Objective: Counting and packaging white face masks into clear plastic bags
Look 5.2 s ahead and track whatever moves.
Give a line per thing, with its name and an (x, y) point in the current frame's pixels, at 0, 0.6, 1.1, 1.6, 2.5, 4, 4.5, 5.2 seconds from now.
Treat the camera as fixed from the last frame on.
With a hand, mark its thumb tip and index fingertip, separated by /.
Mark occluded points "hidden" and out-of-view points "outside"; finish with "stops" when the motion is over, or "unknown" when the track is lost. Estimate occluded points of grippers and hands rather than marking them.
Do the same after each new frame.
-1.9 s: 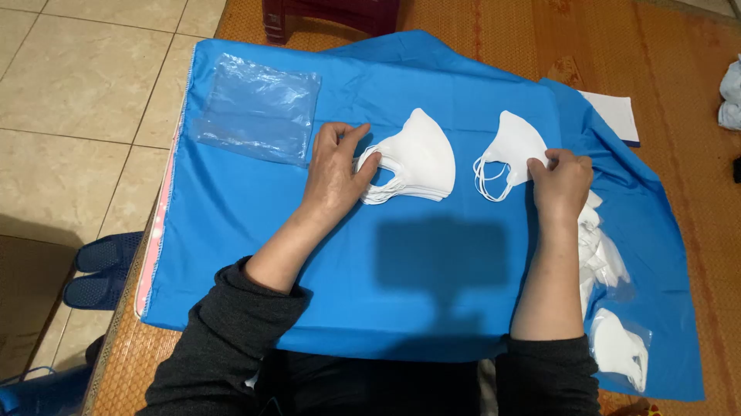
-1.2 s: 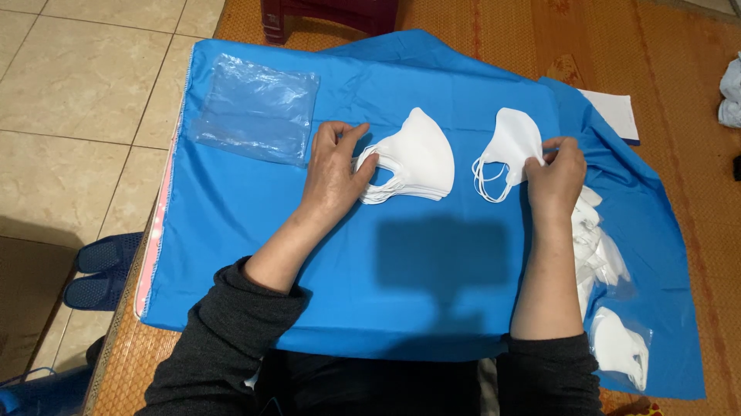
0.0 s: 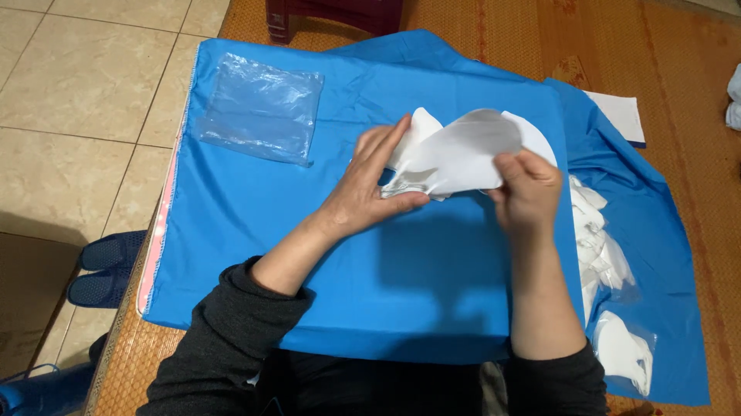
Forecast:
white face mask: (465, 153) (441, 139) (421, 148) (423, 150) (423, 150) hidden hidden hidden
white face mask: (536, 139) (536, 139) (536, 139) (536, 139) (517, 147) (426, 145) (428, 148) hidden
stack of white face masks: (417, 133) (417, 133) (417, 133) (417, 133) (417, 133) (417, 133) (433, 167) (440, 160)
left hand: (424, 203)/(404, 119) (379, 151)/(384, 119) (374, 162)/(376, 136) (377, 174)/(368, 142) (387, 160)/(382, 131) (376, 152)/(377, 127) (398, 156)/(374, 133) (421, 157)/(396, 143)
right hand: (501, 159)/(501, 162) (469, 159)/(487, 121) (450, 165)/(447, 145) (454, 164)/(453, 148) (530, 166)/(543, 153) (451, 167)/(452, 139) (454, 165)/(467, 140) (434, 172)/(457, 143)

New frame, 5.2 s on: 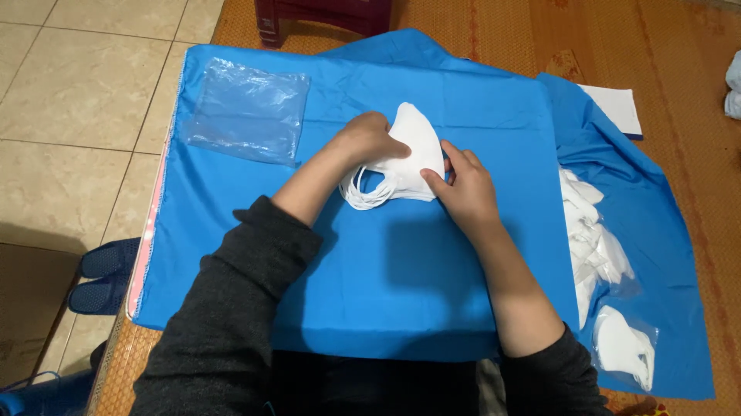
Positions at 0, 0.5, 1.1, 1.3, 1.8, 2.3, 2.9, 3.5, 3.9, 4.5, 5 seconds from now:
stack of white face masks: (410, 158) (415, 161) (417, 158) (421, 160) (423, 162) (407, 175) (388, 190) (384, 191) (386, 196) (382, 197) (378, 203)
clear plastic bag: (248, 111) (248, 111) (248, 111) (248, 111) (248, 111) (248, 111) (248, 111) (260, 127) (340, 120) (370, 127) (374, 124)
left hand: (409, 157)/(385, 144) (410, 184)/(397, 139) (411, 186)/(402, 149) (413, 188)/(403, 150) (416, 184)/(402, 154) (357, 205)/(355, 180) (259, 155)/(264, 147) (231, 158)/(242, 125) (328, 151)/(330, 124) (359, 157)/(363, 136) (368, 148)/(372, 138)
right hand: (423, 172)/(446, 142) (416, 185)/(437, 128) (414, 191)/(435, 132) (415, 193)/(441, 130) (415, 185)/(437, 128) (418, 181)/(432, 134) (412, 188)/(421, 140) (408, 189)/(416, 141) (417, 191)/(423, 139) (410, 189)/(414, 142) (403, 191)/(395, 164)

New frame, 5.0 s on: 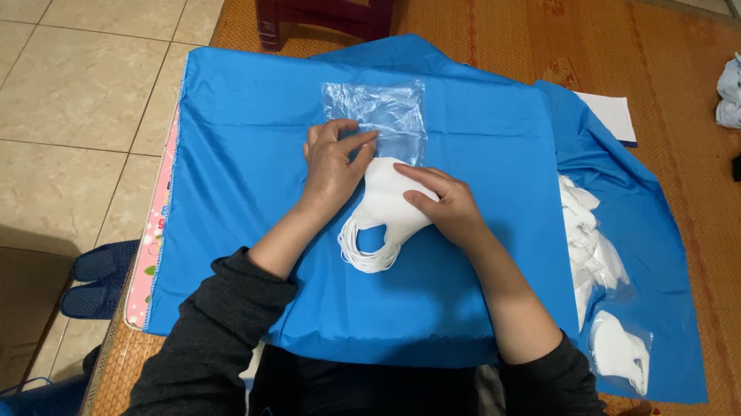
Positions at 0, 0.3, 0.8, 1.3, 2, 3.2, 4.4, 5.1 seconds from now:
stack of white face masks: (391, 205) (385, 208) (387, 205) (386, 193) (380, 190) (386, 163) (381, 113) (384, 131)
clear plastic bag: (376, 125) (377, 125) (379, 128) (379, 126) (382, 125) (383, 120) (375, 122) (378, 146)
left hand: (370, 149)/(374, 138) (369, 157)/(373, 147) (372, 166)/(383, 152) (376, 166)/(328, 126) (373, 171)/(362, 152) (348, 167)/(354, 148) (356, 179)/(344, 134) (370, 177)/(367, 139)
right hand: (406, 192)/(398, 165) (403, 197)/(394, 175) (403, 191)/(402, 168) (404, 183)/(407, 161) (406, 224)/(386, 161) (420, 169)/(379, 146) (392, 151)/(365, 110) (400, 178)/(392, 147)

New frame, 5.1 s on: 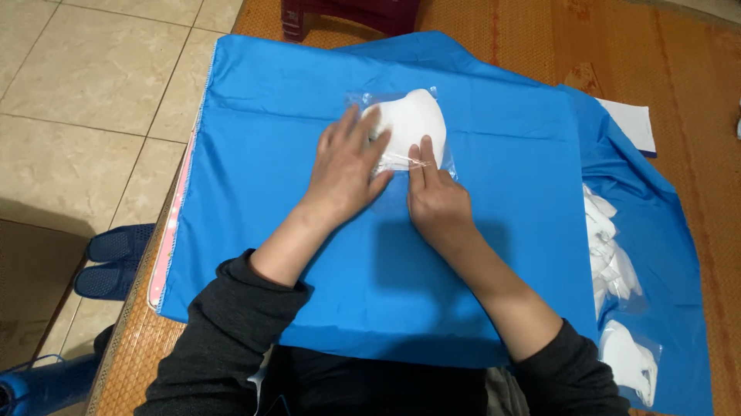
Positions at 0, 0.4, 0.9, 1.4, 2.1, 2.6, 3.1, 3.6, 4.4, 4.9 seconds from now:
stack of white face masks: (406, 128) (406, 131) (410, 131) (410, 132) (408, 134) (405, 155) (441, 161) (704, 198) (608, 252) (608, 252)
clear plastic bag: (401, 143) (400, 145) (404, 144) (404, 142) (405, 132) (403, 151) (437, 156) (702, 194) (611, 249) (611, 249)
stack of white face masks: (629, 359) (629, 359) (629, 359) (629, 359) (629, 359) (629, 359) (629, 359) (629, 359) (647, 340) (646, 349)
clear plastic bag: (632, 357) (632, 357) (632, 357) (632, 357) (632, 357) (632, 357) (632, 357) (632, 357) (651, 338) (650, 348)
left hand: (390, 174)/(389, 135) (380, 179)/(379, 140) (374, 158)/(374, 159) (373, 174)/(372, 163) (377, 161)/(371, 160) (390, 168)/(376, 150) (407, 181)/(405, 174) (393, 164)/(397, 146) (393, 164)/(396, 149) (385, 164)/(390, 148)
right hand: (420, 176)/(414, 144) (415, 178)/(428, 147) (422, 197)/(412, 175) (442, 215)/(424, 188) (440, 159)/(442, 159) (439, 181)/(441, 178) (453, 194)/(455, 163) (688, 229)/(709, 211) (602, 335)/(653, 332) (598, 344)/(644, 348)

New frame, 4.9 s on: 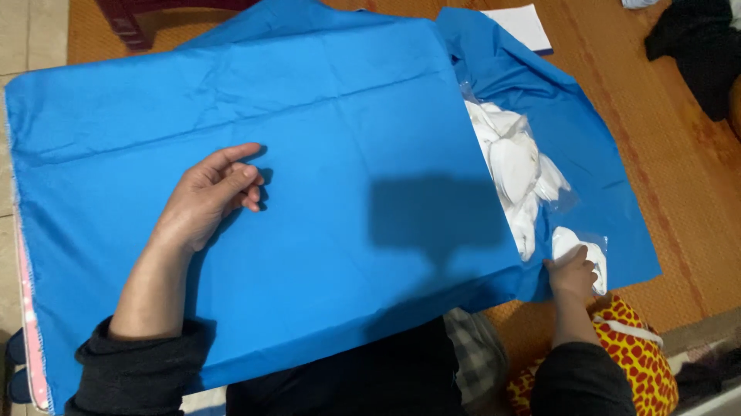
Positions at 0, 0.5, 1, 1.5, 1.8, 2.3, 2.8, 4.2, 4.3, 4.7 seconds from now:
stack of white face masks: (580, 254) (620, 265) (416, 143) (200, 159) (171, 173) (154, 212) (136, 203) (254, 149) (252, 151) (224, 163)
clear plastic bag: (582, 252) (620, 265) (461, 120) (254, 145) (227, 155) (190, 178) (142, 125) (113, 135) (110, 135) (104, 140)
left hand: (253, 171)/(258, 149) (249, 172)/(257, 152) (243, 163)/(265, 146) (228, 129)/(230, 116) (166, 124)/(192, 114) (94, 160)/(133, 138) outside/(33, 120) (204, 177)/(175, 180) (201, 168)/(156, 176) (242, 175)/(244, 161)
right hand: (546, 259)/(585, 248) (613, 269)/(629, 268) (513, 166)/(517, 134) (323, 165)/(317, 129) (302, 168)/(303, 132) (267, 204)/(270, 129) (266, 193)/(266, 138) (436, 107)/(451, 84) (439, 107)/(445, 89) (440, 106)/(454, 84)

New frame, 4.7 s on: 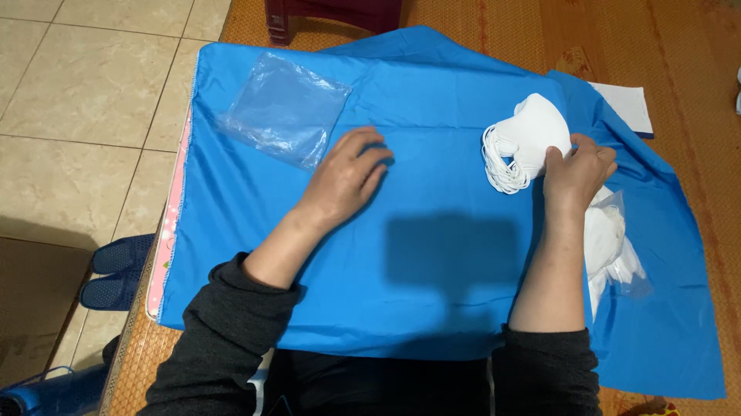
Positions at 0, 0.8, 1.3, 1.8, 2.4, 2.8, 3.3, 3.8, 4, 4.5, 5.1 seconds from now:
white face mask: hidden (535, 128) (515, 115) (427, 139) (419, 147) stops
white face mask: hidden hidden hidden (540, 132) (540, 132) (540, 132) (534, 129) (534, 129) (534, 125) (497, 129) (433, 136)
left hand: (385, 165)/(391, 153) (397, 157)/(394, 148) (397, 155)/(399, 144) (381, 144)/(379, 120) (368, 156)/(378, 136) (368, 154)/(373, 131) (369, 147)/(370, 129) (370, 147)/(372, 131) (370, 149)/(373, 131) (398, 151)/(387, 117) (383, 148)/(383, 117)
right hand: (556, 152)/(576, 135) (555, 152)/(570, 134) (543, 133)/(544, 131) (451, 157)/(468, 116) (444, 164)/(438, 146) (495, 143)/(494, 129) (535, 149)/(566, 143) (538, 149)/(551, 152) (551, 152)/(561, 139) (524, 133)/(530, 125) (465, 150)/(476, 115)

